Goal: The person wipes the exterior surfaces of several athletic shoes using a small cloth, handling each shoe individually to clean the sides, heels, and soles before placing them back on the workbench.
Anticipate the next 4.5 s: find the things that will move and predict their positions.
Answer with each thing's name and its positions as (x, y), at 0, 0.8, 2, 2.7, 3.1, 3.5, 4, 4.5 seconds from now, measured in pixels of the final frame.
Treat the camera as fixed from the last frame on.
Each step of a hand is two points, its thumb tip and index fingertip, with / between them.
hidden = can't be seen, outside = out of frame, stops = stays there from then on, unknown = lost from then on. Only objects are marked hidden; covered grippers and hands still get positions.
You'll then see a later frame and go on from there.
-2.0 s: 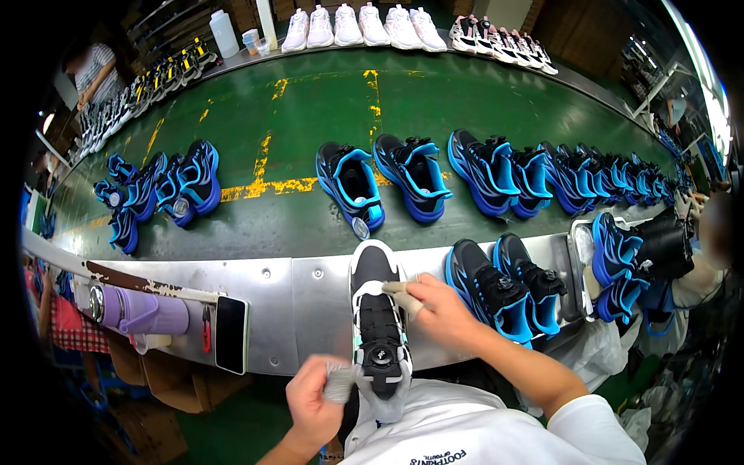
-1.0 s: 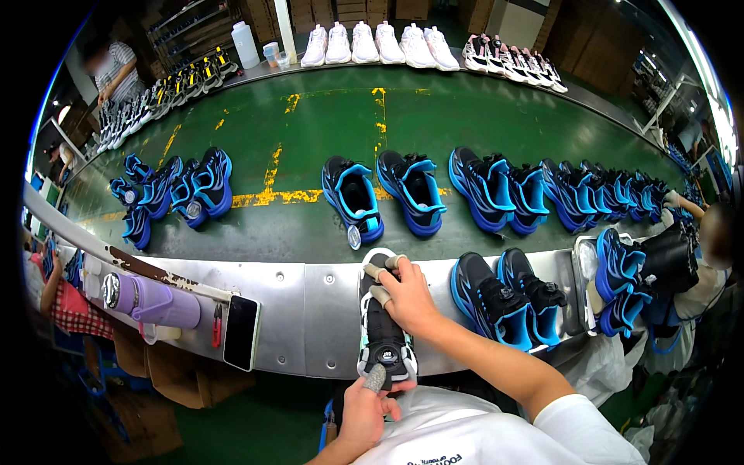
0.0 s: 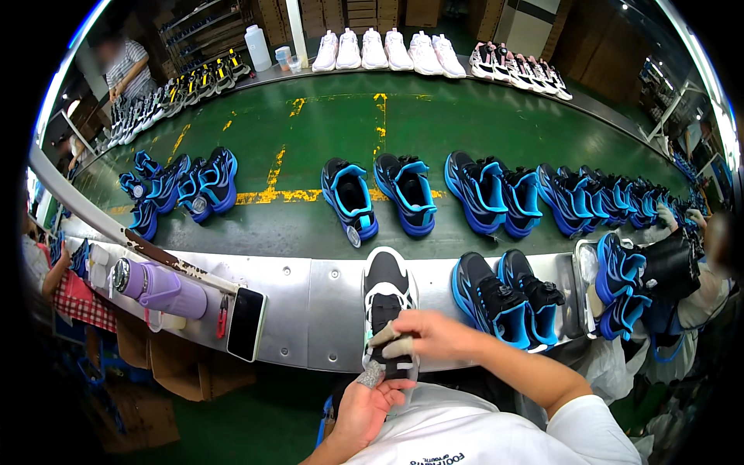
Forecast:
white, black and mint sneaker: (389, 314) (277, 188) (251, 195) stops
black and blue sneaker with tag: (349, 199) (349, 199) (388, 341) (382, 345) (384, 345) (384, 338) (391, 333) (392, 335)
black and blue sneaker: (405, 193) (405, 193) (433, 320) (446, 311) (443, 314) stops
left hand: (378, 373)/(393, 369) (269, 201)/(266, 189) (390, 357)/(400, 332) (406, 380)/(413, 372) (403, 384)/(413, 372) (413, 378)/(416, 361) (416, 355)/(411, 341) (410, 350)/(410, 337)
right hand: (390, 343)/(378, 335) (438, 256)/(430, 230) (447, 319)/(429, 298) (451, 337)/(436, 322) (458, 344)/(436, 328) (439, 344)/(429, 322) (444, 336)/(429, 314) (442, 328)/(434, 313)

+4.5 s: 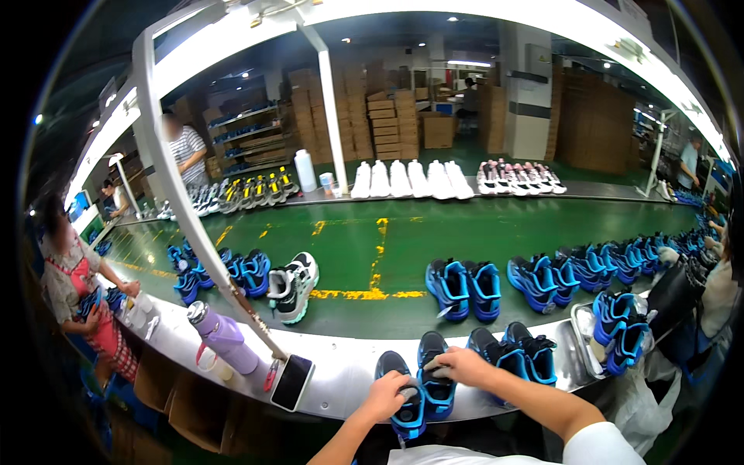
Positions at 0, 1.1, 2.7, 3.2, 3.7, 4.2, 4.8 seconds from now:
black and blue sneaker with tag: (399, 389) (407, 389) (412, 366) (423, 359) (408, 384) (412, 382) (413, 379)
black and blue sneaker: (436, 373) (446, 369) (455, 363) (459, 351) (444, 367) stops
left hand: (410, 393)/(410, 384) (406, 405)/(414, 386) (419, 383)/(416, 370) (452, 390)/(444, 377) (423, 390)/(418, 380) (420, 393)/(420, 379) (454, 404)/(460, 401)
right hand: (435, 377)/(429, 368) (439, 381)/(429, 362) (442, 379)/(432, 371) (449, 406)/(435, 412) (446, 383)/(422, 367) (452, 385)/(441, 374) (455, 383)/(443, 372)

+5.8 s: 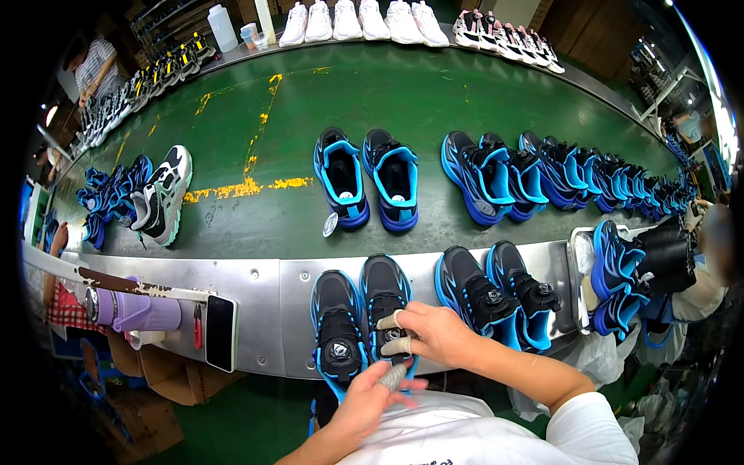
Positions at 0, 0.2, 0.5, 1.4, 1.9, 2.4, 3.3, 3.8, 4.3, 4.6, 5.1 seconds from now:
black and blue sneaker with tag: (337, 331) (343, 331) (349, 332) (354, 327) (355, 326) (354, 328) (348, 320) (321, 319) (332, 319) stops
black and blue sneaker: (387, 316) (393, 320) (397, 319) (400, 315) (400, 315) (400, 315) (389, 320) (363, 335) (389, 335) (390, 331) (392, 330)
left hand: (402, 376)/(411, 368) (367, 367)/(355, 347) (364, 359)/(359, 334) (356, 385)/(367, 377) (359, 379)/(369, 370) (356, 382)/(367, 372) (388, 387)/(390, 365) (331, 394)/(337, 379) (368, 380)/(378, 384) (376, 371)/(392, 371) (384, 371)/(397, 365)
right hand: (394, 347)/(384, 326) (401, 317)/(392, 287) (407, 310)/(397, 289) (366, 361)/(341, 351) (364, 363)/(344, 347) (357, 364)/(345, 344) (385, 343)/(377, 320) (368, 341)/(355, 321) (385, 367)/(346, 340) (396, 362)/(368, 341) (394, 358)/(381, 340)

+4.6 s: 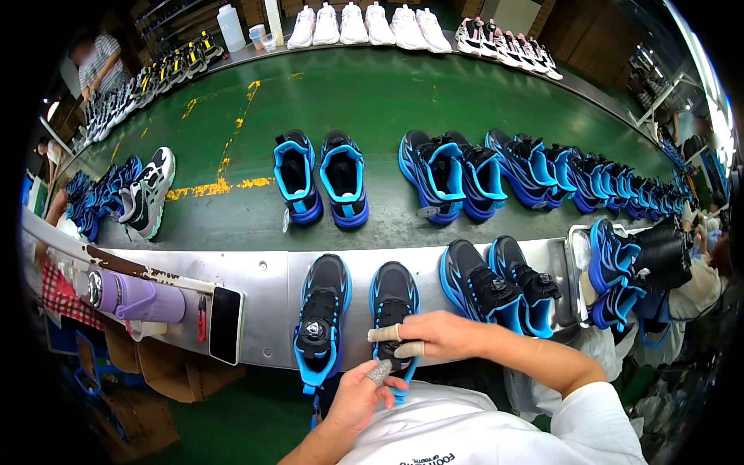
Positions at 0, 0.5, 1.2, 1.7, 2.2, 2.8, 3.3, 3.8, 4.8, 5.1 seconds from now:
black and blue sneaker with tag: (322, 319) (322, 319) (322, 319) (322, 319) (322, 319) (322, 319) (322, 319) (384, 318) (289, 165) (306, 160)
black and blue sneaker: (394, 324) (398, 324) (419, 324) (433, 322) (443, 323) (460, 321) (472, 322) (461, 324) (332, 162) (357, 163)
black and blue sneaker with tag: (298, 178) (298, 178) (298, 178) (298, 178) (298, 178) (298, 178) (298, 178) (298, 178) (407, 170) (399, 279)
black and blue sneaker: (343, 179) (343, 179) (343, 179) (343, 179) (343, 179) (343, 179) (343, 179) (343, 179) (454, 173) (454, 271)
left hand: (384, 365)/(398, 364) (391, 365)/(403, 358) (413, 346)/(394, 333) (423, 350)/(411, 337) (431, 351)/(428, 332) (437, 373)/(444, 365) (445, 374)/(452, 362) (444, 378)/(442, 360) (333, 202)/(321, 183) (434, 295)/(414, 254)
right hand: (404, 354)/(375, 334) (402, 350)/(388, 332) (410, 360)/(409, 306) (435, 341)/(421, 303) (438, 335)/(428, 300) (450, 349)/(438, 329) (453, 349)/(447, 329) (359, 243)/(357, 205) (428, 196)/(435, 186) (451, 332)/(443, 312)

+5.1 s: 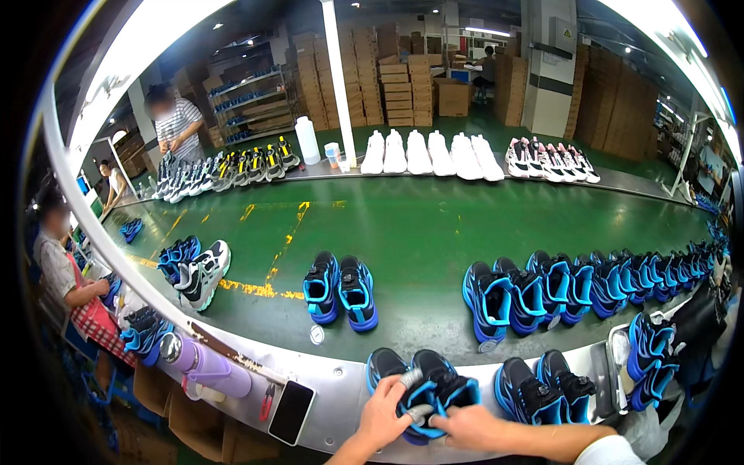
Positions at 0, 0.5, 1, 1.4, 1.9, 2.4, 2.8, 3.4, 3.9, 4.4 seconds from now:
black and blue sneaker with tag: (395, 389) (411, 410) (410, 411) (414, 414) (418, 413) (420, 414) (421, 412) (424, 414) (426, 413) (431, 414)
black and blue sneaker: (445, 389) (455, 421) (456, 416) (455, 417) (460, 417) (462, 418) (464, 415) (466, 417) (469, 416) (475, 417)
left hand: (424, 406)/(411, 371) (402, 421)/(416, 408) (415, 430)/(422, 416) (417, 430)/(420, 421) (419, 432)/(423, 426) (424, 432)/(430, 424) (424, 430)/(429, 422) (433, 426)/(435, 415) stops
right hand: (438, 439)/(436, 421) (459, 426)/(450, 401) (461, 427)/(452, 404) (468, 430)/(457, 403) (471, 430)/(458, 404) (467, 432)/(455, 419) (469, 435)/(461, 411) (465, 431)/(457, 415) (467, 434)/(467, 420) (469, 438)/(462, 423)

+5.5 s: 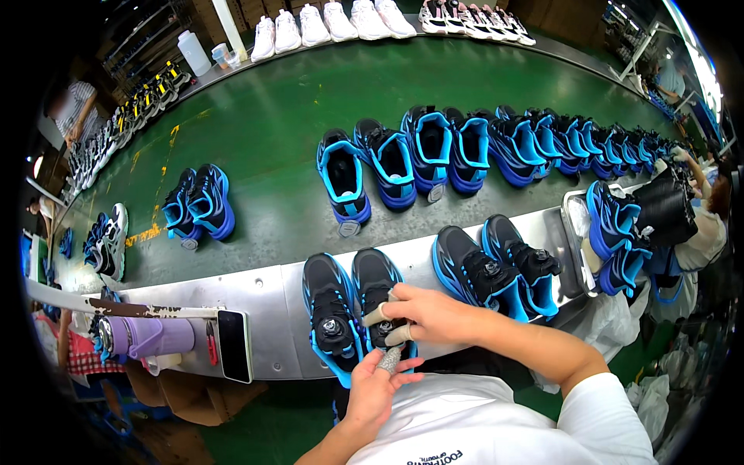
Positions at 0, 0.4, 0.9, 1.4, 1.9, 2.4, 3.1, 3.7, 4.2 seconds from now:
black and blue sneaker with tag: (332, 317) (332, 317) (332, 317) (342, 314) (338, 314) (342, 313) (345, 312) (352, 314) (357, 311)
left hand: (394, 360)/(404, 345) (396, 359)/(404, 342) (395, 360)/(405, 347) (355, 338)/(347, 311) (345, 341)/(343, 309) (339, 356)/(341, 346) (360, 356)/(368, 344) (359, 335)/(344, 326) (362, 324)/(343, 319)
right hand: (393, 339)/(379, 322) (391, 341)/(381, 323) (389, 336)/(391, 314) (367, 284)/(362, 271) (359, 287)/(352, 278) (355, 321)/(337, 311) (345, 334)/(341, 323) (366, 342)/(345, 307) (369, 335)/(346, 297)

